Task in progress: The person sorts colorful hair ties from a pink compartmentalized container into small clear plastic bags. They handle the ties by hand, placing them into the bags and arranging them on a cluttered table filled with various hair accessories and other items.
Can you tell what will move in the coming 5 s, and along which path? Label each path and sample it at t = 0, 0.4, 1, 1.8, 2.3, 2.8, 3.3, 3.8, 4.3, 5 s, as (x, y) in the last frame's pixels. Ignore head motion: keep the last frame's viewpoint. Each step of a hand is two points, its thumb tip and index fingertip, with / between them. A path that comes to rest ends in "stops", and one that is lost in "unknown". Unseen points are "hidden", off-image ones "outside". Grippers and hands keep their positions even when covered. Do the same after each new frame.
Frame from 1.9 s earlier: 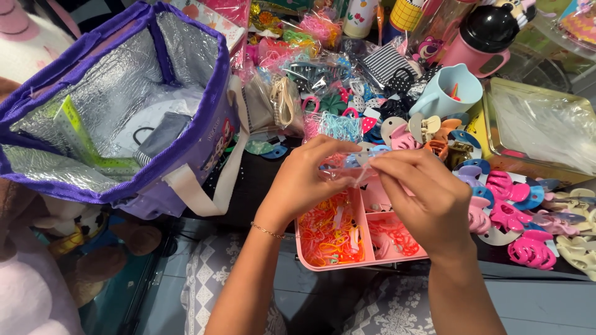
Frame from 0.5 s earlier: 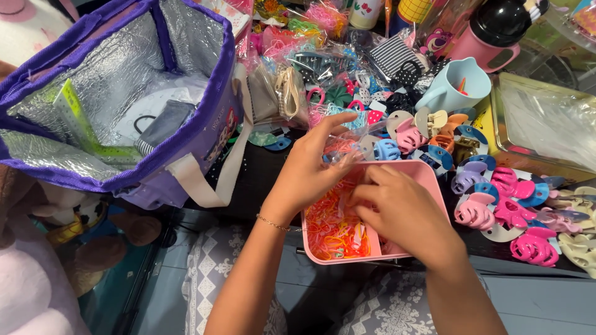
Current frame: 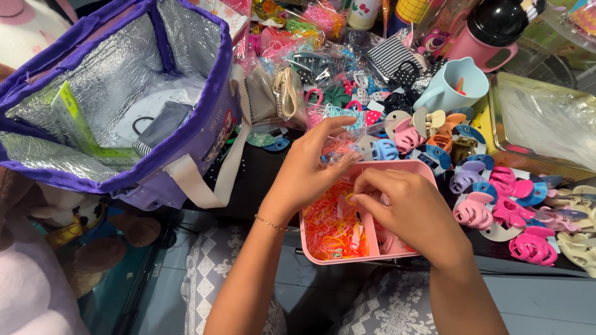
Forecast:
small clear plastic bag of pink hair ties: (341, 149) (341, 149) (346, 153) (339, 139) (330, 135) stops
left hand: (355, 156)/(356, 124) (355, 159)/(356, 126) (362, 164)/(364, 136) (342, 148)/(349, 126) (334, 139)/(336, 122) (331, 140)/(335, 119) (341, 141)/(330, 116) (345, 143)/(333, 111) (346, 143)/(335, 111) (333, 127)/(334, 109)
right hand: (358, 198)/(361, 198) (353, 202)/(347, 200) (388, 177)/(391, 174) (332, 211)/(347, 170) (329, 215)/(338, 152) (329, 218)/(335, 160) (360, 189)/(356, 171) (343, 206)/(337, 192) (336, 227)/(330, 219) (354, 208)/(345, 201)

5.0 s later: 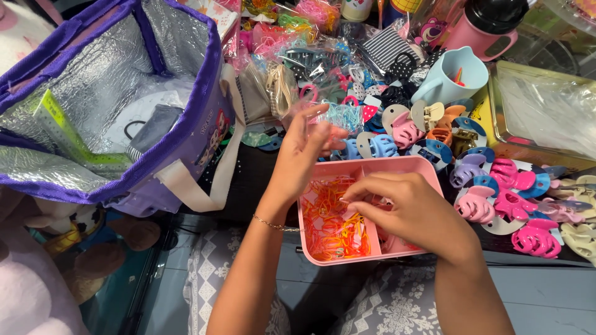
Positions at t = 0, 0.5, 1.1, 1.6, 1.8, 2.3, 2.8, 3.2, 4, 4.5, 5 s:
small clear plastic bag of pink hair ties: (322, 134) (326, 134) (328, 136) (278, 121) (300, 126) (334, 138) (348, 164) (340, 147) (343, 148) (350, 156) (344, 151)
left hand: (328, 124)/(329, 105) (332, 129)/(337, 113) (344, 137)/(338, 110) (284, 118)/(280, 89) (328, 129)/(324, 104) (351, 147)/(345, 115) (370, 176)/(369, 137) (359, 157)/(353, 128) (361, 159)/(354, 129) (365, 171)/(365, 137) (363, 162)/(356, 132)
right hand: (352, 206)/(343, 199) (359, 195)/(348, 183) (348, 204)/(338, 196) (349, 198)/(346, 195) (336, 226)/(333, 213) (346, 211)/(336, 209) (373, 166)/(376, 150) (359, 192)/(354, 182) (367, 195)/(362, 187) (406, 155)/(404, 148) (368, 197)/(373, 189)

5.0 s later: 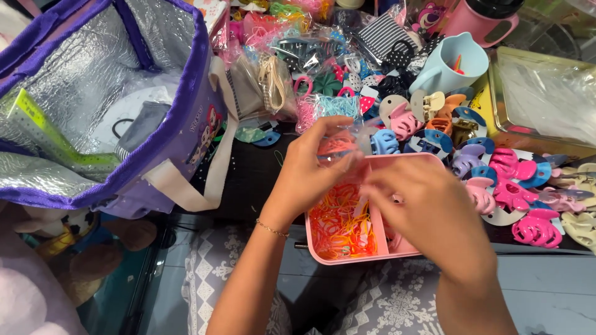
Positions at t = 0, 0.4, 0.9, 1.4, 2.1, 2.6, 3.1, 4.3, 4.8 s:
small clear plastic bag of pink hair ties: (339, 144) (338, 142) (342, 152) (343, 158) (341, 145) (341, 149) (342, 147) (342, 150) (347, 158)
left hand: (359, 156)/(352, 125) (356, 152)/(346, 123) (357, 159)/(354, 129) (359, 164)/(358, 134) (355, 149)/(353, 123) (357, 147)/(357, 125) (359, 146)/(361, 126) (357, 147)/(358, 130) (364, 158)/(364, 134)
right hand: (364, 191)/(370, 183) (355, 205)/(354, 206) (397, 152)/(404, 143) (370, 160)/(378, 151) (384, 153)/(391, 146) (347, 215)/(346, 209) (366, 223)/(357, 222) (355, 203)/(350, 204) (415, 160)/(405, 150)

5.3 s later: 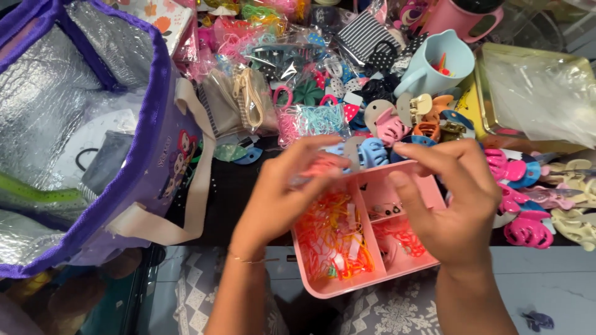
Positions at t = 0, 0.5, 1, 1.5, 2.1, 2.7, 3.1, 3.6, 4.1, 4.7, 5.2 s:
small clear plastic bag of pink hair ties: (321, 167) (335, 191) (313, 184) (315, 179) (338, 187) (391, 170) (380, 149) (374, 141) (373, 143) (371, 132) (371, 144)
left hand: (338, 173)/(340, 143) (359, 200)/(367, 168) (339, 187)/(338, 161) (341, 184)/(340, 159) (350, 202)/(345, 171) (374, 206)/(359, 151) (384, 222)/(377, 225) (386, 207)/(387, 210) (378, 173)/(377, 156) (423, 149)/(394, 166) (413, 187)/(401, 199)
right hand: (396, 170)/(402, 147) (387, 232)/(363, 213) (388, 230)/(392, 236) (383, 218)/(379, 220) (373, 182)/(371, 168) (411, 166)/(406, 161) (401, 141)/(392, 136) (394, 136)/(390, 137) (392, 143)/(392, 133) (390, 144)/(388, 141) (389, 140)/(388, 132)

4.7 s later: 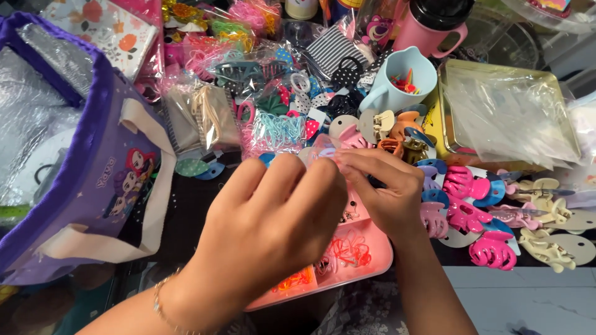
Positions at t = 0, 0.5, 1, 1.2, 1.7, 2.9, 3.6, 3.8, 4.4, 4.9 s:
small clear plastic bag of pink hair ties: (323, 152) (326, 163) (323, 160) (322, 160) (324, 159) (319, 160) (320, 170) (335, 160) (321, 162) (322, 164)
left hand: (342, 178)/(318, 194) (351, 212)/(341, 224) (343, 243)/(342, 249) (343, 237)/(339, 245) (323, 241)/(331, 242) (340, 253)/(338, 265) (335, 160)/(331, 165) (309, 126)/(294, 161) (349, 239)/(342, 246) (343, 240)/(340, 248)

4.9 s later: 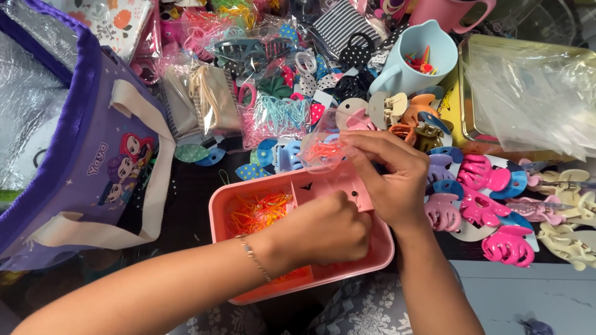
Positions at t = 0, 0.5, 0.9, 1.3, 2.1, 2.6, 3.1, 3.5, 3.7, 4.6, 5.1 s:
small clear plastic bag of pink hair ties: (326, 150) (339, 150) (340, 146) (319, 156) (316, 157) (316, 156) (321, 154) (315, 157) (315, 156) (332, 153) (331, 155)
left hand: (347, 229)/(343, 237) (312, 137)/(298, 165) (319, 139)/(314, 165) (350, 242)/(345, 249) (318, 213)/(324, 215) (319, 228)/(326, 232) (334, 178)/(338, 164) (360, 240)/(358, 236) (356, 239)/(354, 239) (296, 128)/(288, 154) (322, 140)/(304, 132)

